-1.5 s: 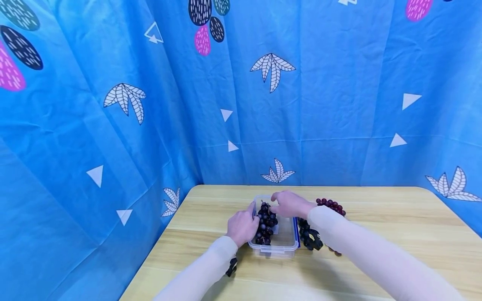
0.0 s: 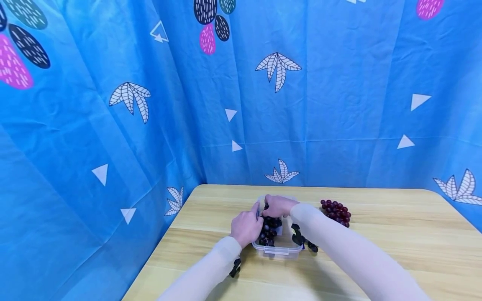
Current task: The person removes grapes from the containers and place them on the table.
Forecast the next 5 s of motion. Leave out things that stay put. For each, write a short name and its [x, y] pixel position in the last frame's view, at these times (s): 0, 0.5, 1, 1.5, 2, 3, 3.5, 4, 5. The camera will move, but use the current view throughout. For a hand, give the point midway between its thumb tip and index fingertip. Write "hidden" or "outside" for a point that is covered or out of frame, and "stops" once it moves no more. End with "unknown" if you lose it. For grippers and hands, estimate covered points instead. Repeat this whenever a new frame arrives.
large dark purple grape bunch: [270, 227] [271, 227] [271, 227] [272, 226] [274, 225] [282, 219] [289, 212] [303, 200] [351, 201]
right hand: [261, 211] [262, 212] [265, 211] [266, 210] [267, 209] [274, 199] [282, 192] [299, 178] [347, 182]

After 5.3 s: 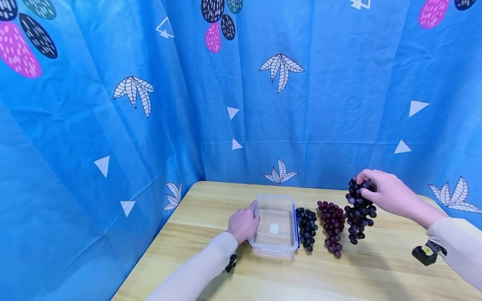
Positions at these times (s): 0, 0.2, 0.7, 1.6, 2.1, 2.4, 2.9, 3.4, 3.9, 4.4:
large dark purple grape bunch: [360, 210] [366, 215] [383, 224] [403, 242] [389, 240] [381, 239] [376, 235] [369, 232] stops
right hand: [358, 187] [364, 192] [380, 202] [397, 218] [384, 216] [374, 214] [367, 210] [361, 209] [356, 209] [350, 208]

